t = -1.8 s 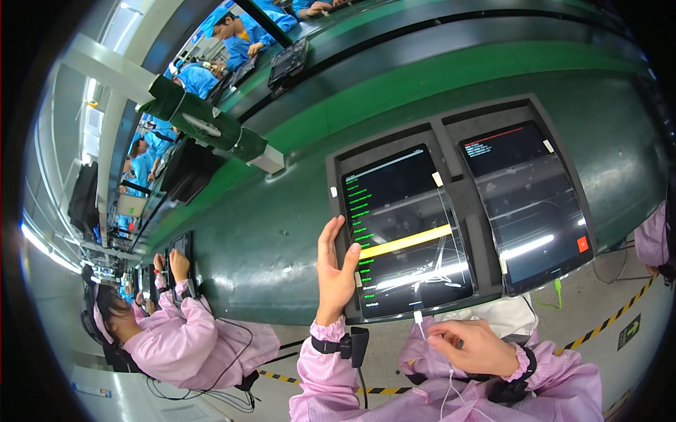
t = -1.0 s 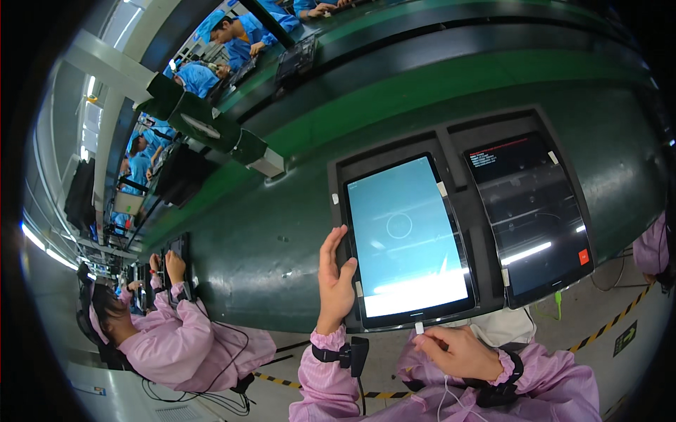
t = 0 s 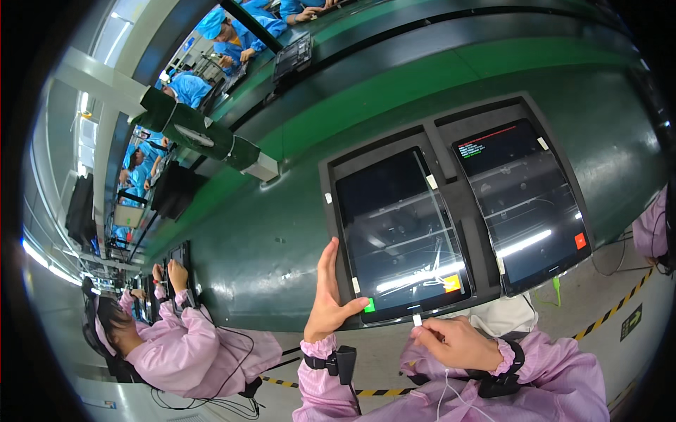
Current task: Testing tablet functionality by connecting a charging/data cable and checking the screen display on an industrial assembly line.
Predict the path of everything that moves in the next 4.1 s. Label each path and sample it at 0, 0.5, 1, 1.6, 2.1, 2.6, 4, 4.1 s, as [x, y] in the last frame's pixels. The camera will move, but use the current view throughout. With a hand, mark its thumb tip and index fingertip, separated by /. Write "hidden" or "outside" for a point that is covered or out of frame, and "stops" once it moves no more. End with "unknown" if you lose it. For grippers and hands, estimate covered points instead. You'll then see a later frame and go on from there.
white charging cable: [417, 321] [412, 323] [601, 286] [597, 292] [594, 222] [392, 284] [539, 218] [539, 218]
green cable: [557, 283] [557, 283] [557, 283] [592, 286] [589, 229] hidden hidden hidden
black foam tray: [456, 204] [456, 204] [456, 204] [456, 204] [449, 212] [285, 247] [200, 269] [200, 269]
black tablet: [401, 232] [401, 232] [401, 232] [401, 232] [390, 242] [250, 263] [181, 279] [181, 279]
black tablet: [523, 203] [523, 203] [523, 203] [523, 203] [516, 210] [329, 248] [220, 269] [220, 269]
left hand: [372, 300]/[333, 241] [388, 328]/[333, 270] [483, 303]/[471, 247] [527, 295]/[511, 234] [314, 290]/[311, 290] [221, 327]/[232, 323] [534, 193]/[531, 186] [534, 193]/[531, 186]
right hand: [418, 335]/[421, 337] [418, 339]/[412, 345] [588, 290]/[585, 292] [582, 295]/[584, 305] [587, 229]/[594, 247] [400, 292]/[414, 296] [536, 221]/[547, 242] [536, 221]/[546, 242]

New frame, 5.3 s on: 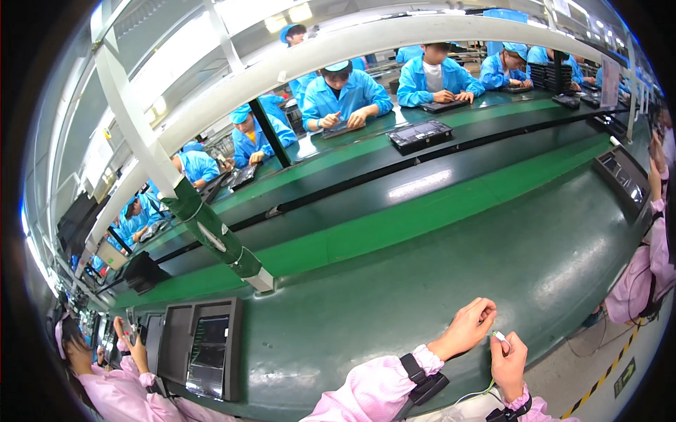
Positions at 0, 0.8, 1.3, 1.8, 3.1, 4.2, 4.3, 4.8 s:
white charging cable: [500, 337] [499, 337] [500, 338] [501, 339] [606, 317] [546, 305] stops
green cable: hidden hidden hidden hidden [602, 310] [538, 300] stops
black foam tray: [624, 179] [624, 179] [624, 179] [624, 179] [532, 255] [415, 330] stops
black tablet: hidden hidden hidden [555, 199] [506, 261] [370, 345] [369, 347] [375, 349]
black tablet: hidden hidden hidden [593, 188] [571, 246] [469, 317] stops
left hand: [494, 314]/[492, 308] [493, 314]/[491, 308] [495, 314]/[492, 308] [493, 315]/[492, 307] [442, 311]/[431, 288] [425, 411]/[418, 382] [425, 411]/[418, 381] [426, 403]/[419, 384]
right hand: [495, 338]/[505, 353] [495, 339]/[504, 353] [495, 339]/[504, 353] [495, 341]/[504, 355] [597, 314]/[589, 327] [541, 304]/[541, 322] stops

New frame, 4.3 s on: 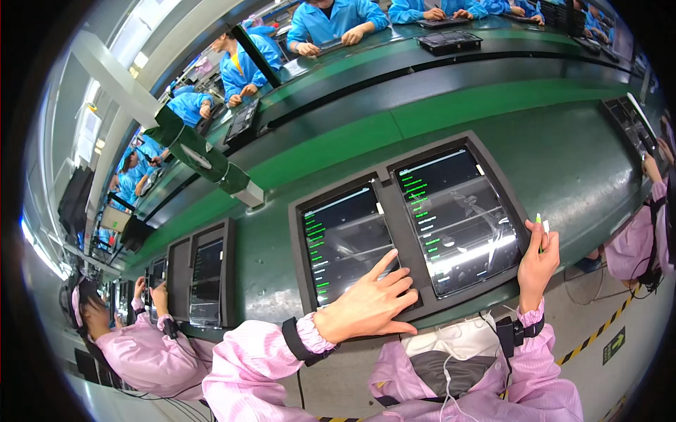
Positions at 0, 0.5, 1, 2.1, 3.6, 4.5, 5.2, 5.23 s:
white charging cable: [546, 226] [545, 226] [543, 228] [516, 232] [370, 351] [374, 342] [431, 333] [441, 329]
green cable: [538, 219] [538, 220] [538, 221] hidden [371, 341] stops
black tablet: [349, 247] [348, 243] [354, 227] [369, 250] [356, 271] [356, 268] [363, 273] [363, 273]
left hand: [415, 329]/[408, 295] [416, 321]/[409, 297] [406, 321]/[388, 297] [443, 215]/[411, 224] [318, 217]/[305, 201] [335, 240]/[314, 205] [331, 256]/[315, 208] [330, 252]/[315, 207]
right hand: [540, 224]/[540, 245] [540, 225]/[540, 246] [537, 227]/[533, 239] [521, 240]/[525, 245] [378, 360]/[387, 358] [373, 351]/[381, 353] [430, 340]/[426, 338] [439, 337]/[433, 336]

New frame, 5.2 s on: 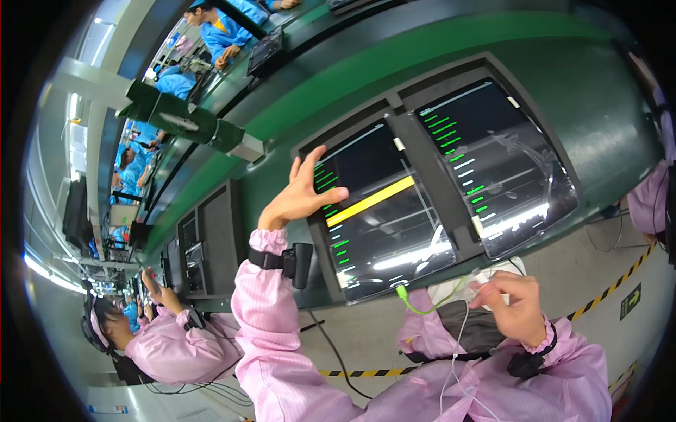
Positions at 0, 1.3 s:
white charging cable: [481, 279] [534, 243]
left hand: [345, 197]/[321, 149] [472, 135]/[427, 95]
right hand: [480, 288]/[472, 287] [537, 248]/[526, 265]

